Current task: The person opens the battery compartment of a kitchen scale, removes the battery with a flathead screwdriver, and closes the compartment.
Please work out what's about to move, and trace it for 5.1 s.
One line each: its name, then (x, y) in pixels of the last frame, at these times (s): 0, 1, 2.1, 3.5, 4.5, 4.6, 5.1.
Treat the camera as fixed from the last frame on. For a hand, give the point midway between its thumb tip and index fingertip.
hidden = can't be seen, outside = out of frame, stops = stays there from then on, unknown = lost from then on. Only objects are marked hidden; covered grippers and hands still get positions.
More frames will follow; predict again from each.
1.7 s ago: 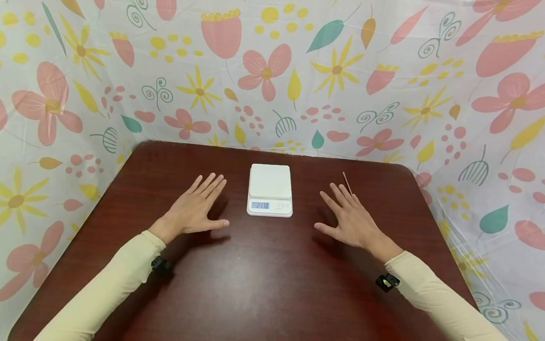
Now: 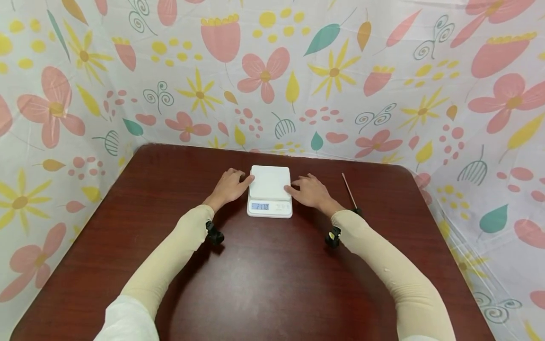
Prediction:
white kitchen scale: (270, 191) (269, 191) (271, 191) (275, 181) (276, 193) stops
left hand: (257, 176) (259, 186) (262, 181) (263, 185) (262, 192) (262, 194) (262, 198)
right hand: (297, 186) (296, 187) (300, 184) (304, 189) (303, 196) stops

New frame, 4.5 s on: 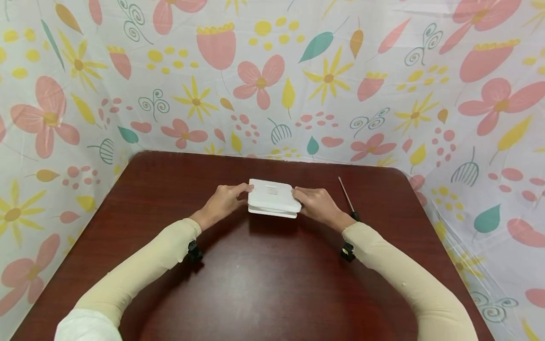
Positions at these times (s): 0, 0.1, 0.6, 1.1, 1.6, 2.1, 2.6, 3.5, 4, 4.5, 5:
white kitchen scale: (273, 198) (273, 199) (273, 202) (273, 203) stops
small white battery cover: hidden hidden (262, 199) (262, 201) (260, 204) (260, 206) stops
left hand: (259, 197) (259, 199) (260, 203) (260, 208) (260, 207) (259, 215) (255, 212) (264, 175) (267, 179) (266, 183) (256, 189)
right hand: (300, 200) (300, 200) (302, 202) (302, 200) (304, 205) (303, 208) (307, 209) (307, 224) (301, 232) (302, 230) (311, 216)

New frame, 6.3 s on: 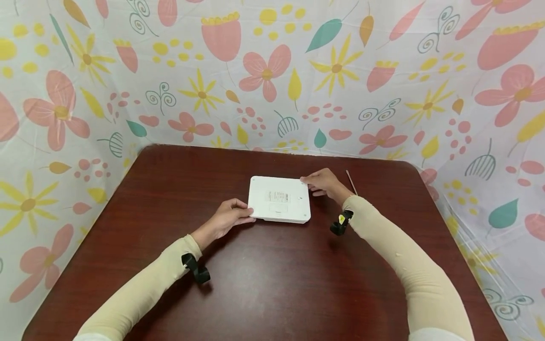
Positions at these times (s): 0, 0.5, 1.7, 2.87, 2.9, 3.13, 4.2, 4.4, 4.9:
small white battery cover: (278, 207) (277, 207) (276, 208) (276, 208) (276, 208) (276, 208) (280, 204) (291, 196) (328, 181)
left hand: (259, 211) (258, 208) (261, 196) stops
right hand: (311, 180) (311, 180) (293, 198) (290, 207) (290, 207) (290, 207) (288, 203) (294, 195) (342, 177)

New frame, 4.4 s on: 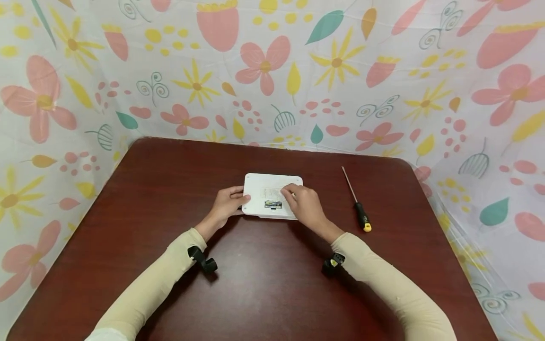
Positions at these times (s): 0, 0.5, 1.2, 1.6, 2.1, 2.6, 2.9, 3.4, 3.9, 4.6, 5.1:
small white battery cover: (288, 193) (325, 178) (360, 183) stops
screwdriver with black and yellow handle: (355, 199) (355, 199) (355, 199) (355, 199) (355, 199) (355, 199) (355, 199) (357, 199) (356, 197) (352, 192) (341, 202)
right hand: (291, 192) (339, 174) (374, 179) (375, 181) (377, 179) (374, 194) (369, 209) (370, 214) (374, 207) (375, 201) (356, 202)

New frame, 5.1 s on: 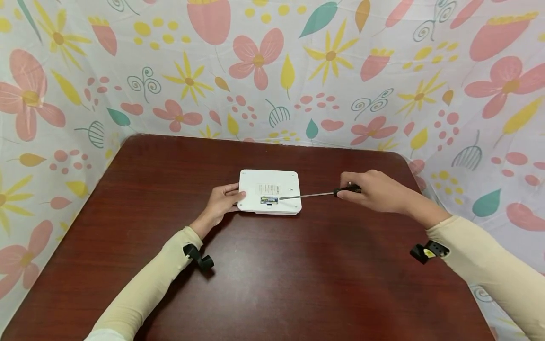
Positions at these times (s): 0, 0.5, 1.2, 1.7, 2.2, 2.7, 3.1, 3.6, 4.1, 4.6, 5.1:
screwdriver with black and yellow handle: (330, 193) (322, 191) (307, 185) (296, 184) (287, 185) (295, 180) (290, 181) (299, 177) (314, 176) (325, 182) (328, 192)
right hand: (351, 197) (341, 192) (326, 184) (313, 178) (297, 175) (309, 171) (300, 172) (318, 170) (332, 175) (340, 183) (345, 193)

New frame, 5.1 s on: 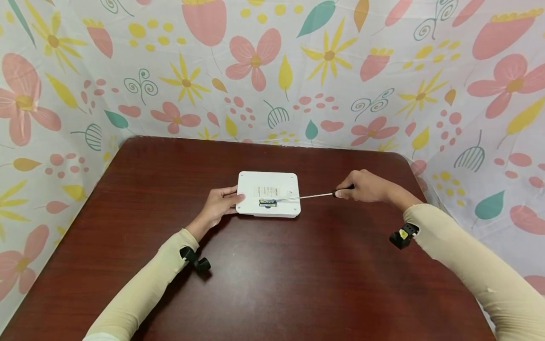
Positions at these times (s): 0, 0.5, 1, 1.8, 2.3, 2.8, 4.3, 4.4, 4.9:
screwdriver with black and yellow handle: (327, 194) (327, 199) (326, 199) (324, 198) (335, 190) (332, 186) (308, 183) (306, 184) (317, 187)
right hand: (345, 195) (344, 200) (341, 200) (341, 200) (353, 190) (351, 189) (329, 184) (327, 185) (339, 189)

